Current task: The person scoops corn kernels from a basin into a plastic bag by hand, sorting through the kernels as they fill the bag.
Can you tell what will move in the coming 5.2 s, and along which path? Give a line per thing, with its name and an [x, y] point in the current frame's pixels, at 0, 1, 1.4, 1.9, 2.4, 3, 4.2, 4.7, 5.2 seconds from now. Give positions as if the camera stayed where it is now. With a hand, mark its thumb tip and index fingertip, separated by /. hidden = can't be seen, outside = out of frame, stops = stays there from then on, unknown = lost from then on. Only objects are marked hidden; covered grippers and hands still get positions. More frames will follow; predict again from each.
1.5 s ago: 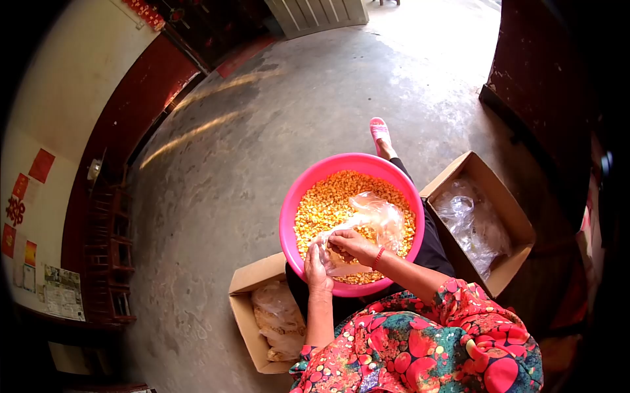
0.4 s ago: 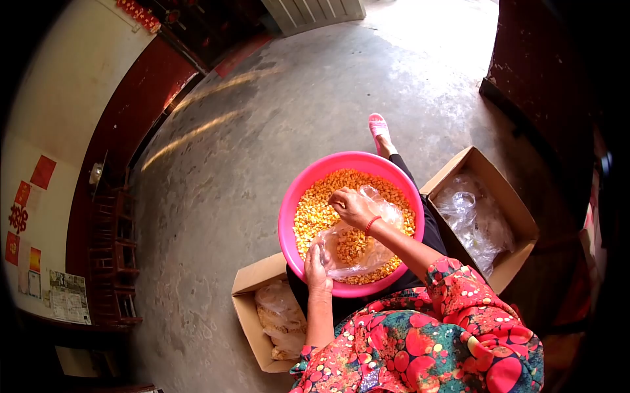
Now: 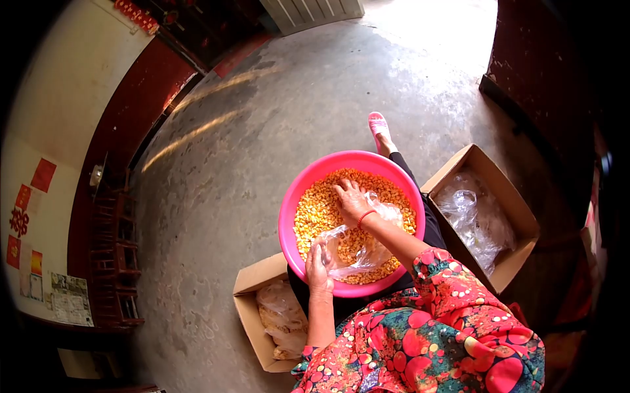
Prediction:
right hand: [340, 200]/[336, 186] [326, 203]/[326, 211] [336, 242]/[336, 248] [338, 249]/[334, 248] [327, 232]/[323, 230] [342, 204]/[341, 197] [338, 241]/[336, 248] [336, 255]/[335, 250] [336, 255]/[333, 251]

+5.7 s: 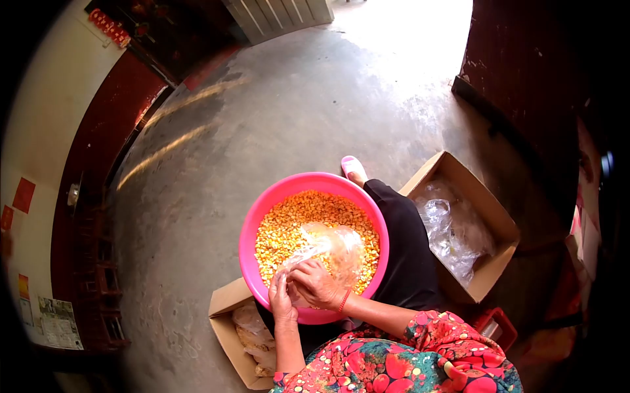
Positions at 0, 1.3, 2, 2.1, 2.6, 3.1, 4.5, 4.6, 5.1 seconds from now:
clear plastic bag: [326, 255] [324, 254] [299, 280] [302, 280] [306, 279] [312, 267] [311, 276] [309, 275] [311, 269]
left hand: [283, 275]/[285, 268] [272, 275]/[278, 272] [249, 282]/[254, 275] [264, 280]/[268, 273] [273, 278]/[276, 273] [270, 268]/[277, 267] [280, 270]/[287, 266] [277, 271]/[284, 266] [273, 271]/[278, 266]
right hand: [297, 285]/[293, 279] [290, 288]/[283, 279] [335, 287]/[318, 271] [332, 292]/[318, 283] [314, 249]/[312, 242] [323, 223]/[319, 218] [282, 224]/[280, 233] [284, 241]/[283, 251] [301, 267]/[298, 270]

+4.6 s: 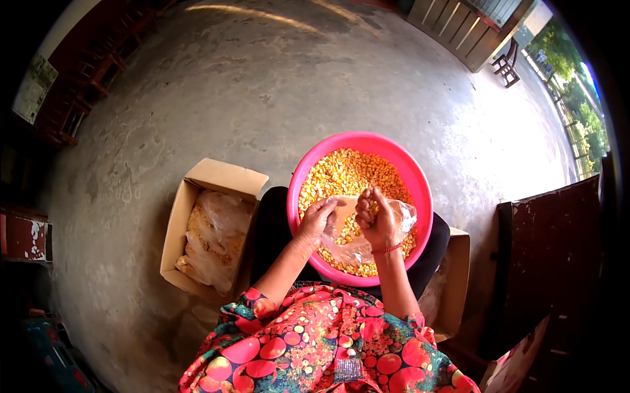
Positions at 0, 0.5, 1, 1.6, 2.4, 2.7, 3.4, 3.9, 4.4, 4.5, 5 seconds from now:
clear plastic bag: [358, 230] [366, 227] [362, 230] [358, 228] [355, 229] [356, 228] [373, 223] [360, 229] stops
right hand: [378, 189]/[369, 195] [361, 219]/[355, 219] [383, 199]/[383, 181] [375, 171]/[378, 168] [383, 161]/[377, 165] [388, 189]/[382, 195] [359, 217]/[356, 219] [348, 174]/[348, 171] [329, 180]/[335, 175] [333, 180]/[339, 177] [371, 159]/[367, 164]

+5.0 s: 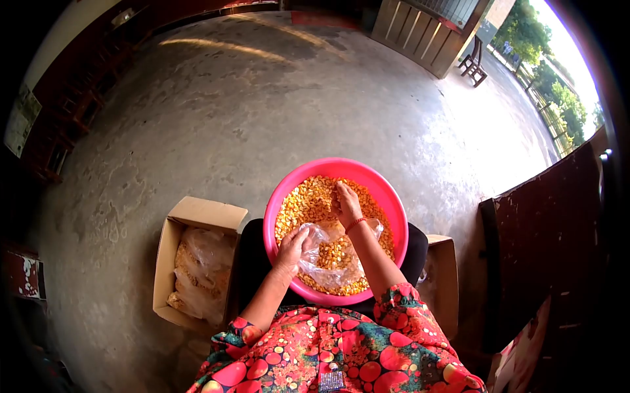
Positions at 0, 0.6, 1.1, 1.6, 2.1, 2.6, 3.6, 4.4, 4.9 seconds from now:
right hand: [339, 183]/[336, 189] [337, 233]/[333, 237] [339, 240]/[332, 248] [350, 212]/[345, 223] [336, 199]/[341, 186] [320, 201]/[325, 201] [347, 233]/[339, 240] [333, 240]/[329, 244] [337, 197]/[338, 193]

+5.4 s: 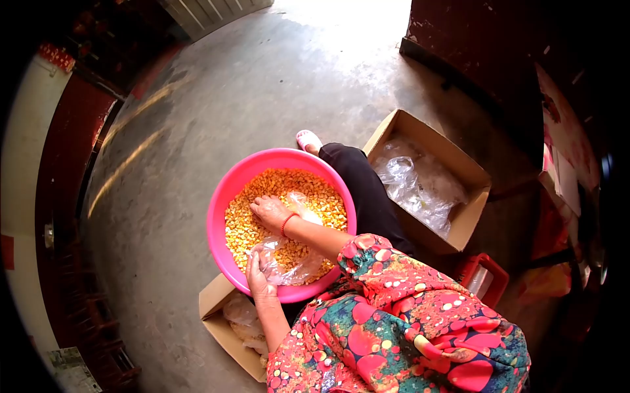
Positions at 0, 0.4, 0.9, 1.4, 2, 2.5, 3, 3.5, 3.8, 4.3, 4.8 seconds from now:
right hand: [256, 215]/[258, 212] [255, 188]/[256, 192] [263, 209]/[261, 218] [275, 251]/[279, 255] [265, 241]/[268, 243] [273, 185]/[266, 179] [266, 189]/[268, 188] [265, 203]/[268, 212] [271, 237]/[275, 247] [273, 270]/[279, 269] [262, 215]/[263, 212]

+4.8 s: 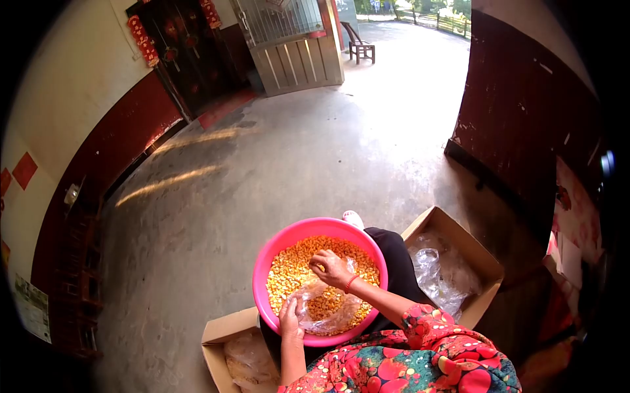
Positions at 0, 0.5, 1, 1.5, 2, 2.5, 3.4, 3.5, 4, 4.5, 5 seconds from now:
right hand: [313, 266]/[314, 265] [323, 260]/[325, 257] [330, 235]/[327, 243] [316, 287]/[316, 295] [309, 316]/[314, 315] [324, 253]/[326, 256] [331, 258]/[330, 254] [329, 257]/[330, 254] [337, 236]/[335, 243] [309, 294]/[311, 300] [310, 305]/[315, 310]

